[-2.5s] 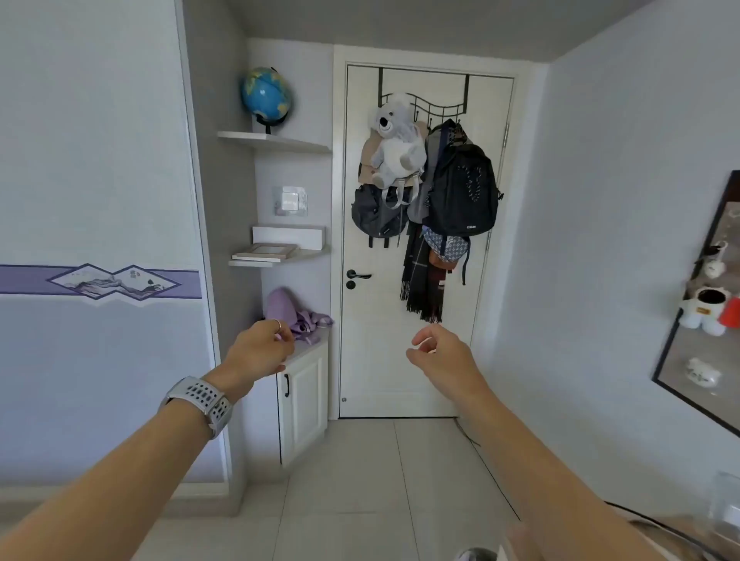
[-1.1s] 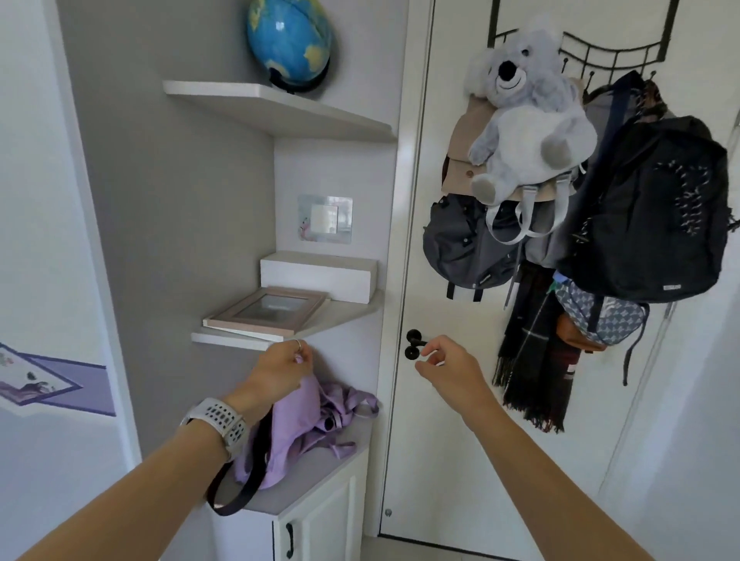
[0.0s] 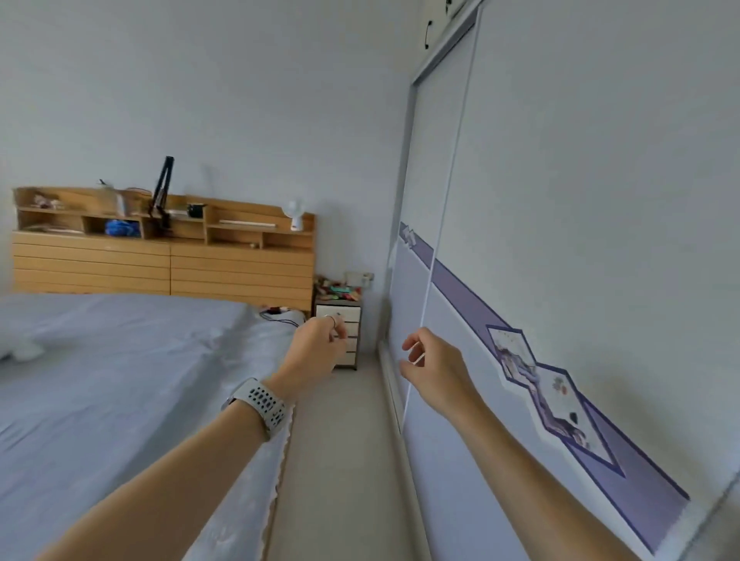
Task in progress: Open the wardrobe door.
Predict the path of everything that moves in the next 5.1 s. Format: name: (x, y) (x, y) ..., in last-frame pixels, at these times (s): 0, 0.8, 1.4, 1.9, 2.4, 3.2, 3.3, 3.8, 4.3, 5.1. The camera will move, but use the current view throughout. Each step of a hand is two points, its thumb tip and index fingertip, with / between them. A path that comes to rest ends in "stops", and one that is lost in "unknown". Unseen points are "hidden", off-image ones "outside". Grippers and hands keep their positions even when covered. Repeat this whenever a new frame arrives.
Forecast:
sliding wardrobe door with purple band: (561, 301) (561, 301) (561, 301) (619, 285) (638, 281) (603, 282) (598, 281) (576, 270) (553, 261) (522, 244)
left hand: (338, 342)/(345, 346) (485, 295)/(487, 295) (581, 298)/(600, 297) (630, 340)/(661, 287) (666, 330)/(689, 284) (636, 312)/(656, 274) (629, 309)/(646, 271) (590, 288)/(604, 256) (561, 275)/(573, 248) (518, 254)/(529, 232)
right hand: (399, 359)/(405, 351) (499, 307)/(503, 298) (582, 314)/(588, 309) (640, 343)/(697, 295) (667, 336)/outside (642, 322)/(691, 287) (633, 317)/(678, 282) (594, 294)/(630, 265) (562, 280)/(590, 254) (517, 259)/(537, 237)

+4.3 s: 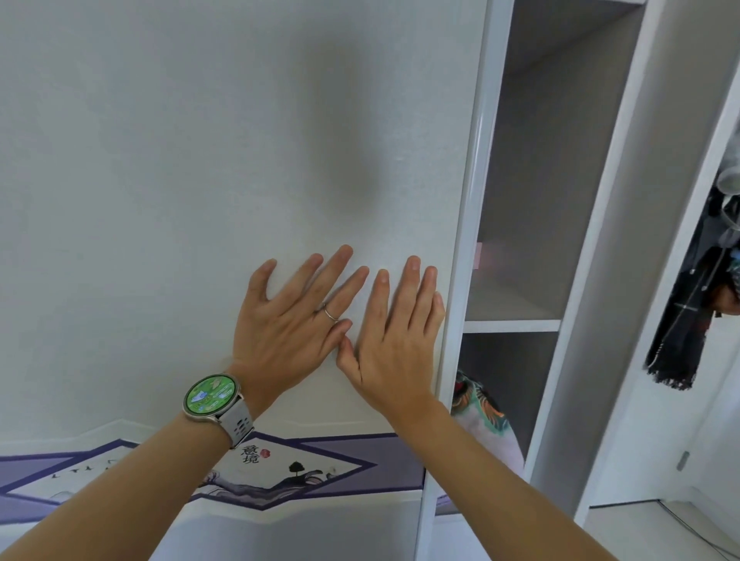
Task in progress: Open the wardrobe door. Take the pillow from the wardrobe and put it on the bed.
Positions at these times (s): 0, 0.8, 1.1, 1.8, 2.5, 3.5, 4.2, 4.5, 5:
sliding wardrobe door with purple band: (214, 289) (78, 281) (38, 270) outside outside (223, 411) stops
pillow with large pink flower: (486, 434) (486, 434) (486, 434) (486, 434) (486, 434) (486, 434) (486, 434) (411, 448) (378, 431)
left hand: (346, 312)/(356, 264) (193, 313)/(196, 261) (153, 313)/(157, 260) (93, 314)/(94, 260) (54, 314)/(49, 257) (297, 364)/(302, 373) (368, 371)/(348, 379) (357, 365)/(321, 360) (348, 343)/(329, 348)
right hand: (346, 318)/(387, 264) (198, 324)/(234, 266) (157, 326)/(193, 266) (100, 330)/(128, 267) (77, 340)/(92, 270) (421, 359)/(418, 359) (466, 374)/(464, 386) (448, 364)/(445, 376) (430, 345)/(446, 368)

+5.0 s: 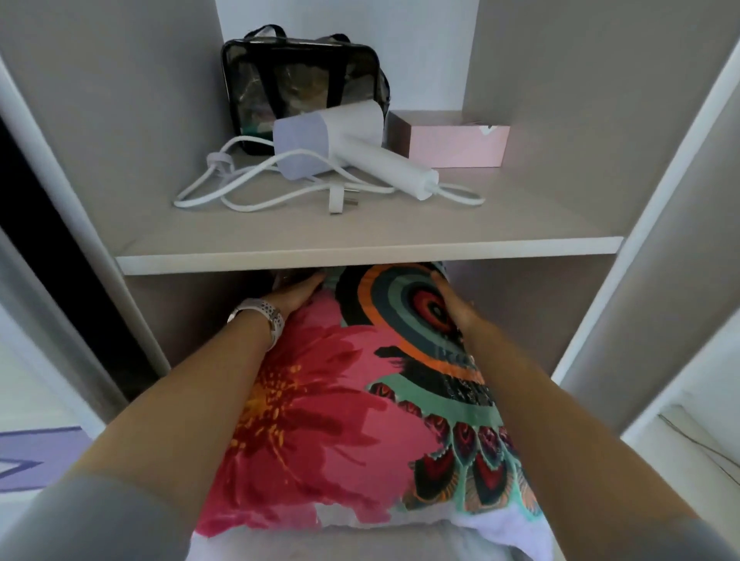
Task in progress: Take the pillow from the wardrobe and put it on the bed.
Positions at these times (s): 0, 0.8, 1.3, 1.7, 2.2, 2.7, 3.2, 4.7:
pillow with large pink flower: (358, 382) (366, 392) (366, 399) (385, 429) (420, 500) outside outside hidden
left hand: (326, 268)/(307, 273) (339, 294)/(286, 290) (327, 292)/(297, 281) (327, 320)/(292, 316) (325, 415)/(271, 423) (303, 486)/(226, 480) outside unknown
right hand: (430, 270)/(450, 294) (401, 305)/(423, 323) (408, 306)/(419, 307) (432, 323)/(443, 325) (465, 377)/(478, 376) (472, 426)/(478, 416) (560, 475)/(572, 464) unknown

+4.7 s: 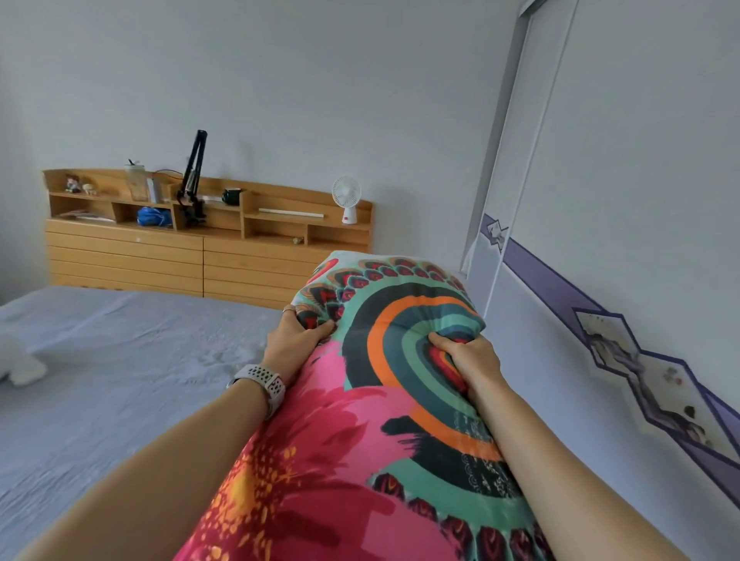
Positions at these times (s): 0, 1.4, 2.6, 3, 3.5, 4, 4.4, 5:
pillow with large pink flower: (370, 416) (313, 263) (181, 223) (179, 212) (156, 238) (143, 261) (153, 288) (144, 289)
left hand: (332, 321)/(307, 317) (277, 238)/(261, 239) (134, 203)/(112, 208) (132, 196)/(112, 201) (112, 228)/(96, 234) (107, 250)/(87, 259) (135, 280)/(114, 290) (123, 283)/(100, 285)
right hand: (427, 331)/(446, 334) (320, 232)/(325, 233) (180, 201)/(185, 204) (176, 195)/(180, 195) (150, 222)/(152, 220) (137, 245)/(140, 244) (144, 273)/(148, 269) (139, 273)/(140, 270)

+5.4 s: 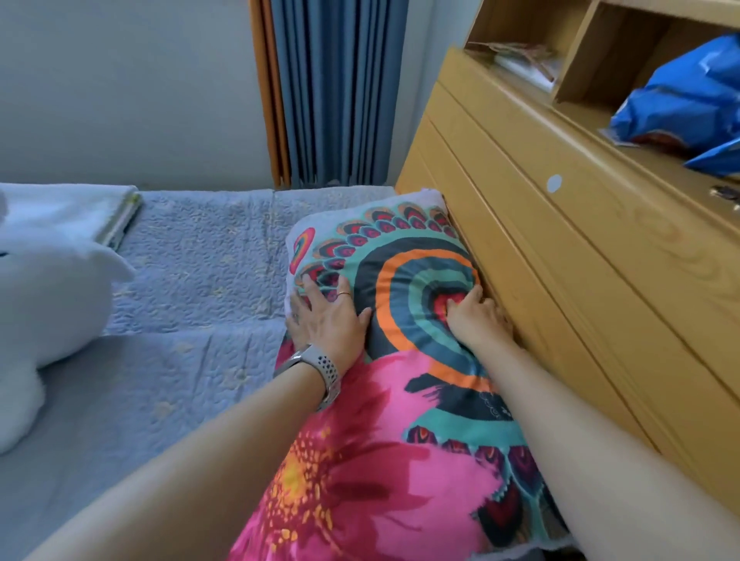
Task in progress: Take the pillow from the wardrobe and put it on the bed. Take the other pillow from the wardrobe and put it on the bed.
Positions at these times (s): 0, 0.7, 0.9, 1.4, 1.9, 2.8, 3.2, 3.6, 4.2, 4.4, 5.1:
left hand: (369, 301)/(338, 272) (398, 320)/(376, 279) (395, 326)/(375, 290) outside unknown
right hand: (454, 296)/(481, 284) (411, 305)/(429, 274) (410, 308)/(426, 281) outside/(535, 4) unknown

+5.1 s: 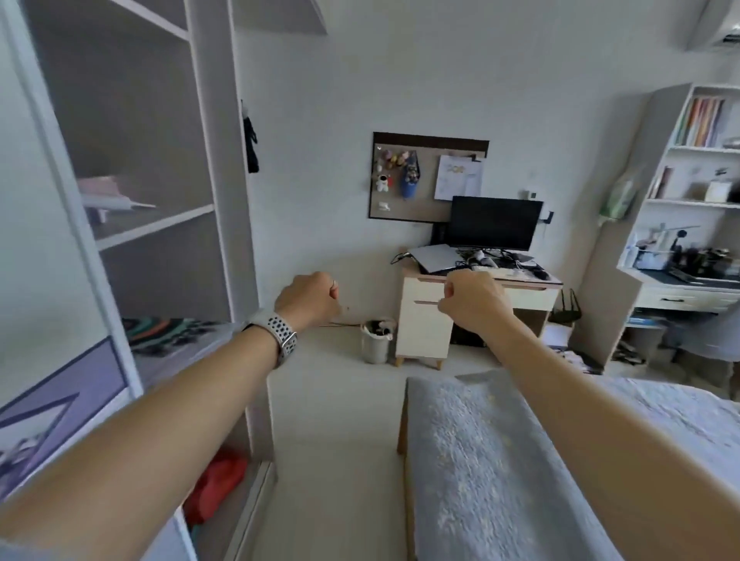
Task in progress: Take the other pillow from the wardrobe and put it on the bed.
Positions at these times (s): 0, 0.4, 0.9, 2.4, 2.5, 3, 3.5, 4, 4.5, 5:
pale pillow with peacock circle pattern: (173, 345) (173, 345) (173, 345) (158, 362) (157, 371) (161, 379) (171, 374) (176, 372) (200, 351) (231, 344)
left hand: (327, 309)/(331, 311) (202, 303)/(212, 307) (199, 281)/(207, 284) (99, 332)/(34, 357) (97, 341)/(34, 366) (97, 348)/(39, 377) (108, 341)/(49, 401) (130, 342)/(63, 367) (159, 313)/(118, 327) (206, 307)/(172, 320)
right hand: (446, 301)/(448, 300) (323, 292)/(323, 289) (295, 265)/(293, 264) (147, 296)/(147, 292) (141, 299)/(139, 296) (151, 316)/(156, 310) (148, 314)/(158, 311) (150, 320)/(150, 312) (169, 289)/(160, 284) (208, 277)/(198, 270)

